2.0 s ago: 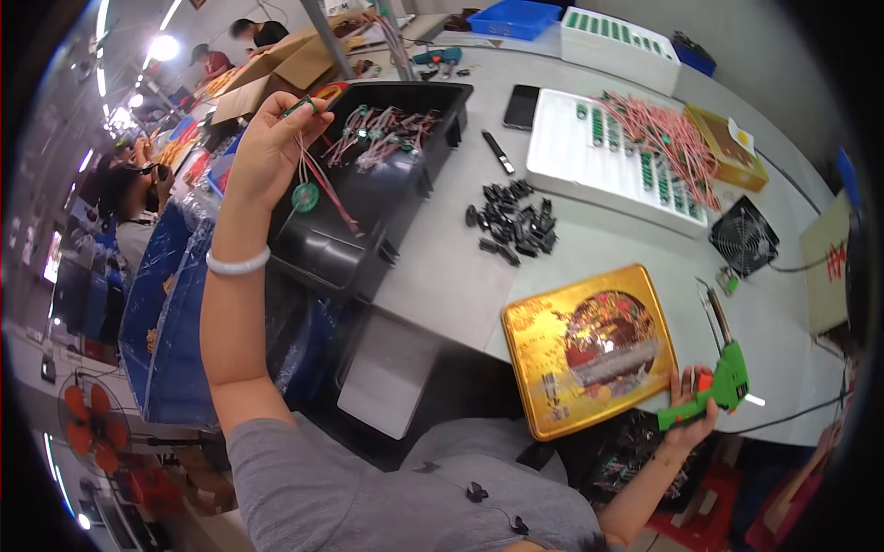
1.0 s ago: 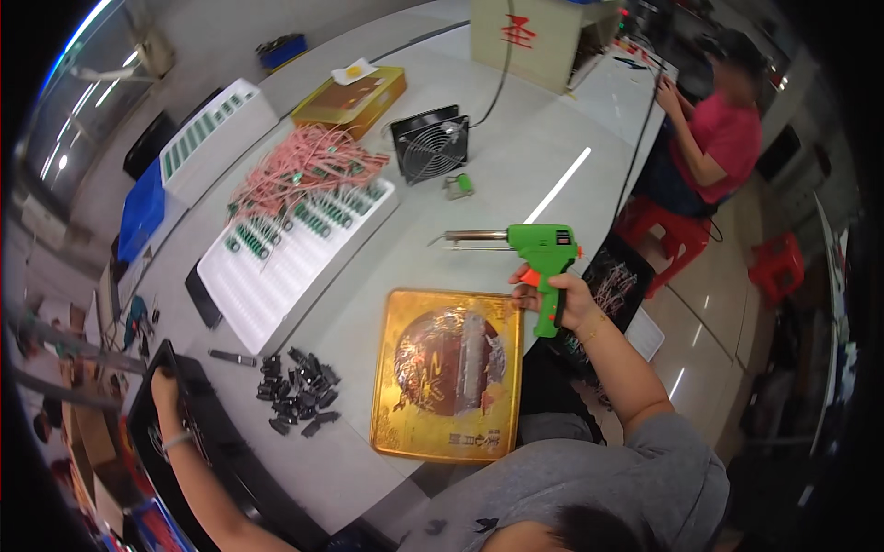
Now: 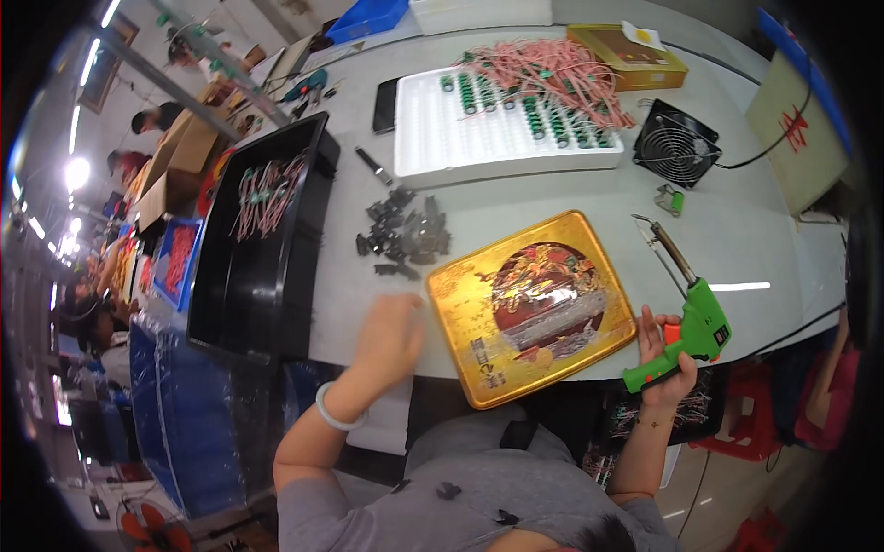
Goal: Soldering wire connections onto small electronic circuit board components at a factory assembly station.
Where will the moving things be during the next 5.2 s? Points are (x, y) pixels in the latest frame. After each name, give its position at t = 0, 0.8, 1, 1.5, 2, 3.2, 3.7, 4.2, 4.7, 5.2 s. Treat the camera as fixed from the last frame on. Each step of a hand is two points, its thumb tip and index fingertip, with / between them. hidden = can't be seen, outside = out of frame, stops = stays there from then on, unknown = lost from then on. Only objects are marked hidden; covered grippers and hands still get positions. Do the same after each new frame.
small black plastic component: hidden hidden (448, 244) (469, 281) (468, 283) (473, 321) stops
small black plastic component: hidden hidden hidden (408, 265) (408, 265) (409, 276) (407, 301) (482, 315) (509, 316) (509, 313)
left hand: (417, 329)/(416, 309) (451, 239)/(458, 233) (454, 262)/(455, 245) (475, 296)/(469, 278) (460, 295)/(460, 278) (400, 286)/(402, 270) (391, 300)/(401, 289) (465, 326)/(470, 304) (497, 329)/(501, 311) (500, 326)/(499, 315)

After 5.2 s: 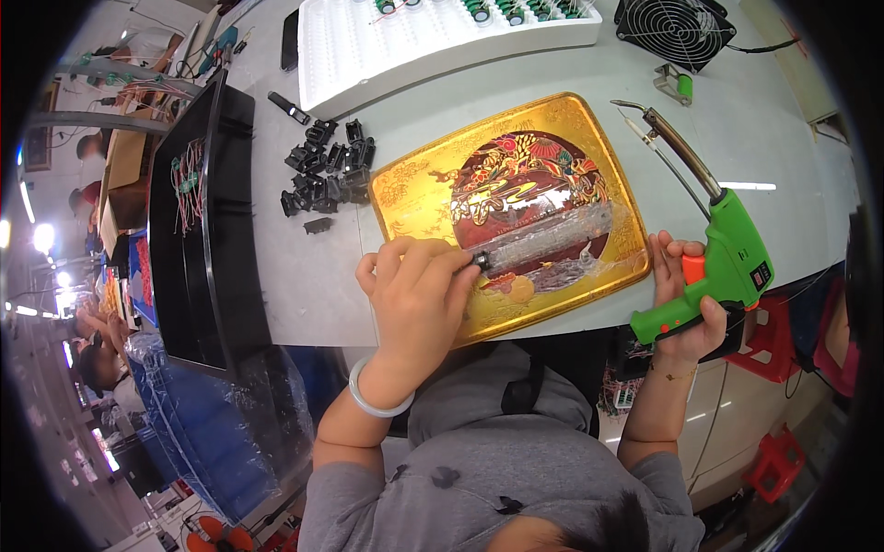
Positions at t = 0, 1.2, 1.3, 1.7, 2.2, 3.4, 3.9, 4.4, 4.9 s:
small black plastic component: (319, 225) (320, 226) (316, 235) (329, 246) (412, 254) (515, 251) stops
left hand: (469, 277)/(464, 264) (321, 242)/(313, 219) (317, 247)/(311, 228) (320, 256)/(322, 231) (410, 268)/(398, 249) (387, 223)/(394, 198) (432, 231)/(457, 206) (538, 239)/(540, 221) (540, 249)/(539, 233)

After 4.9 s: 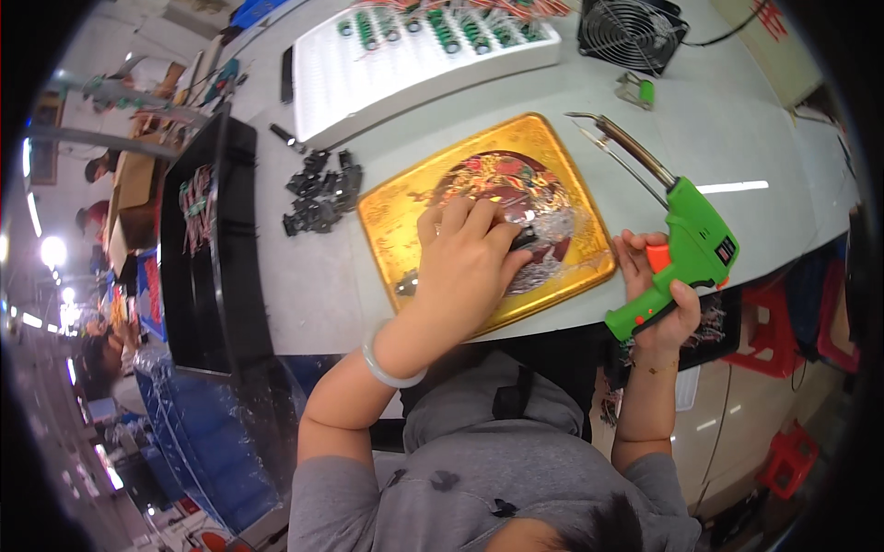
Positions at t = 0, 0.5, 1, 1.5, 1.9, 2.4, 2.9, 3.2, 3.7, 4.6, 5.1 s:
small black plastic component: hidden (315, 224) (413, 215) (534, 218) (565, 226) stops
small black plastic component: hidden hidden (315, 239) (315, 239) (315, 239) (315, 239) (320, 250) (417, 322) (439, 316) stops
small black plastic component: hidden hidden hidden hidden hidden (329, 219) (329, 219) (329, 219) (329, 219) (342, 269) (356, 267)
left hand: (508, 255)/(506, 240) (326, 226)/(319, 208) (406, 231)/(398, 198) (523, 233)/(518, 215) (555, 249)/(551, 226) (409, 341)/(360, 294) (318, 262)/(317, 246) (406, 330)/(398, 312) (419, 324)/(413, 303) (355, 277)/(328, 278) (367, 288)/(355, 282)

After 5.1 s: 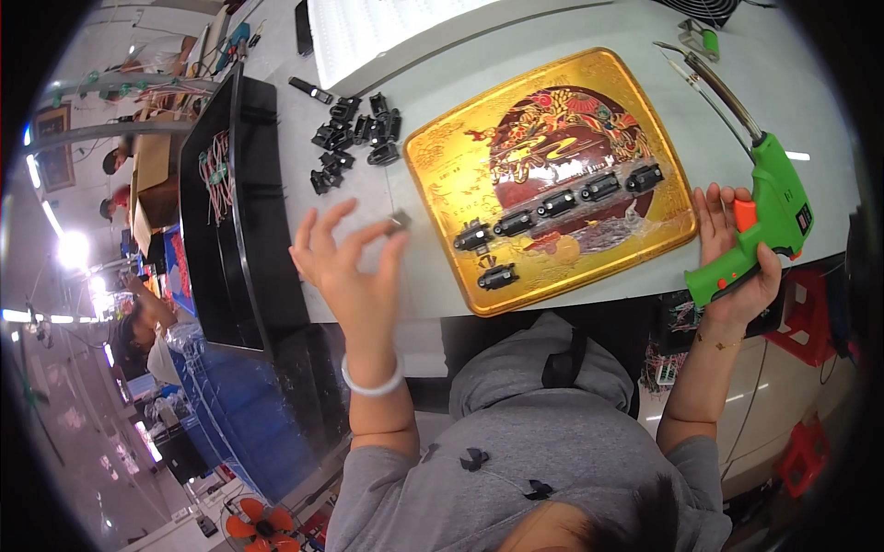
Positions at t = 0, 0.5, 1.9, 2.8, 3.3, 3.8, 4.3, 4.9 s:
small black plastic component: (398, 221) (547, 257) hidden (562, 259) stops
small black plastic component: (383, 155) (383, 155) (577, 249) (607, 239) stops
small black plastic component: hidden hidden hidden hidden (369, 173) (483, 185) (642, 223) (655, 219)
left hand: (412, 244)/(397, 238) (536, 278)/(531, 256) (560, 263)/(557, 243) (388, 191)/(380, 162) (371, 188)/(365, 171) (376, 164)/(360, 145) (629, 239)/(635, 217) (448, 244)/(408, 188)

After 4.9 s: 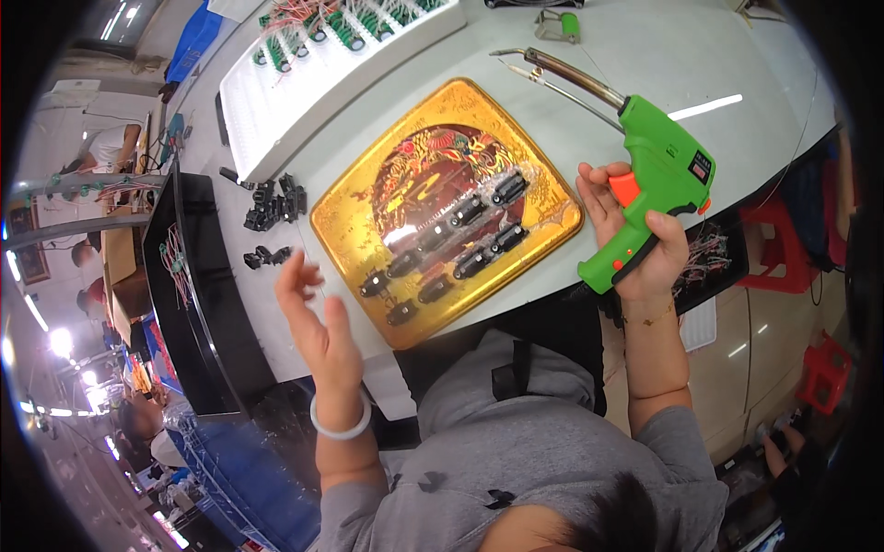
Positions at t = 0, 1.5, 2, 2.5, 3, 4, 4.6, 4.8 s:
green soldering gun: (666, 156) (685, 158) (684, 152) (684, 151) (685, 149) (614, 385) (615, 381) (589, 386)
green circuit board with wires: hidden (248, 30) (274, 25) (159, 61) (91, 276) (423, 435) (431, 452) (417, 472)
left hand: (350, 299)/(311, 261) (243, 31)/(244, 34) (276, 28)/(267, 29) (157, 71)/(163, 70) (93, 297)/(100, 296) (399, 448)/(411, 439) (410, 467)/(427, 460) (401, 494)/(418, 484)
right hand: (659, 219)/(616, 167) (676, 216)/(635, 167) (676, 212)/(637, 167) (676, 211)/(639, 165) (676, 204)/(645, 150) (512, 412)/(531, 357) (518, 386)/(529, 352) (502, 404)/(504, 369)

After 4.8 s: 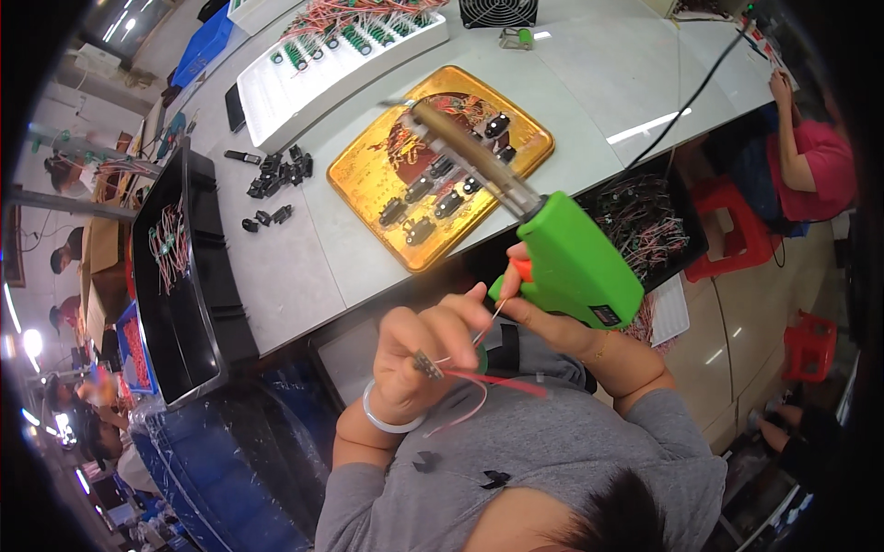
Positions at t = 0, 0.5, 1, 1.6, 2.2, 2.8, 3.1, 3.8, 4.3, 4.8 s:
green soldering gun: (577, 262) (576, 226) (562, 241) (606, 166) (596, 87) (644, 224) (631, 255) (628, 257) (623, 259) (620, 255)
gold decorated tin: (441, 166) (441, 166) (441, 166) (438, 168) (447, 147) stops
green circuit board with wires: (425, 364) (483, 312) (462, 332) (318, 195) (361, 207) (420, 212) (431, 216) (416, 221) (430, 221) (431, 220)
left hand: (414, 359)/(431, 356) (484, 327)/(473, 313) (470, 335)/(467, 331) (338, 181)/(336, 188) (376, 184)/(377, 191) (444, 209)/(434, 210) (453, 209)/(444, 211) (440, 216)/(431, 210) (451, 207)/(445, 205) (451, 208)/(444, 208)
right hand: (501, 305)/(500, 251) (500, 304)/(508, 227) (493, 321)/(486, 251) (565, 203)/(564, 158) (585, 139)/(562, 98) (616, 276)/(600, 234) (604, 301)/(586, 265) (601, 305)/(581, 267) (598, 302)/(578, 275) (596, 293)/(582, 283)

